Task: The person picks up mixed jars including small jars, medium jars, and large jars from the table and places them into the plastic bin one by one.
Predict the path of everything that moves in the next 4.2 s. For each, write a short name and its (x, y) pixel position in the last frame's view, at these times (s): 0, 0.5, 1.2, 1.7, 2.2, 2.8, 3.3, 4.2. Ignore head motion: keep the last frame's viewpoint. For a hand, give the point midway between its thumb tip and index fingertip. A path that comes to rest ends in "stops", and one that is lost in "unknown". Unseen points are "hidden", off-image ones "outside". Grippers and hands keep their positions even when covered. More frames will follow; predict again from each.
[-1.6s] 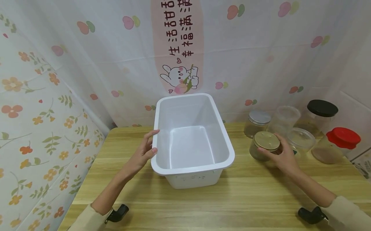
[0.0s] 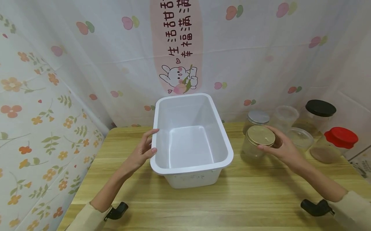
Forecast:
small clear jar with gold lid: (258, 143) (257, 142) (259, 133) (256, 127) (252, 122) (245, 114) (240, 110) (222, 106)
right hand: (263, 136) (264, 135) (265, 127) (260, 122) (257, 115) (247, 108) (240, 104) (219, 105)

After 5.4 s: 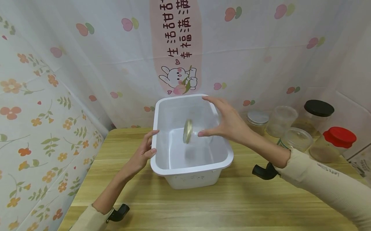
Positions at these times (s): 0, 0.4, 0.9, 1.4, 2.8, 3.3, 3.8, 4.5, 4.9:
small clear jar with gold lid: (196, 132) (180, 154) stops
right hand: (203, 116) (215, 114) (236, 112) (245, 119) (251, 133) (255, 136) (260, 137) (272, 138) (287, 135)

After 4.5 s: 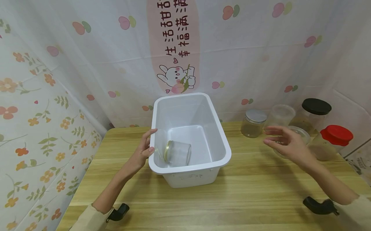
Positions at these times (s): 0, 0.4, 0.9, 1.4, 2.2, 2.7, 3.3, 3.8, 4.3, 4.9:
right hand: (269, 136) (285, 134) (297, 132) (304, 130) (301, 132) (302, 134) (298, 135) (299, 136) (297, 135) (292, 135)

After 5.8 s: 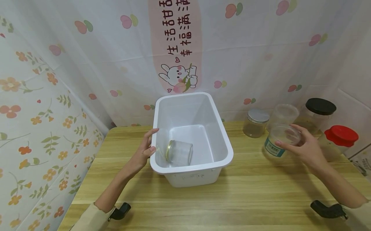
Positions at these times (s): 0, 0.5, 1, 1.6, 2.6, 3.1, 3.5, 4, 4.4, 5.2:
clear jar with teal label: (281, 141) (278, 141) (275, 141) (269, 140) (264, 139) (262, 133) (260, 131) (257, 127) (254, 125) (251, 119)
right hand: (289, 134) (285, 134) (281, 134) (276, 133) (269, 131) (268, 126) (265, 125) (261, 121) (258, 118) (254, 111)

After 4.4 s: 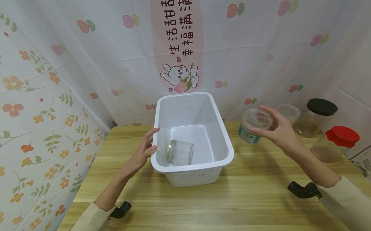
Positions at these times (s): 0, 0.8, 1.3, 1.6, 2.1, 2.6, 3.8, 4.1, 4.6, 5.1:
clear jar with teal label: (255, 125) (252, 119) (250, 117) (248, 115) (243, 111) (238, 106) (216, 103) (210, 104) (200, 108) (197, 140)
right hand: (259, 118) (255, 111) (252, 109) (250, 107) (246, 101) (239, 98) (214, 100) (208, 102) (197, 106) (189, 117)

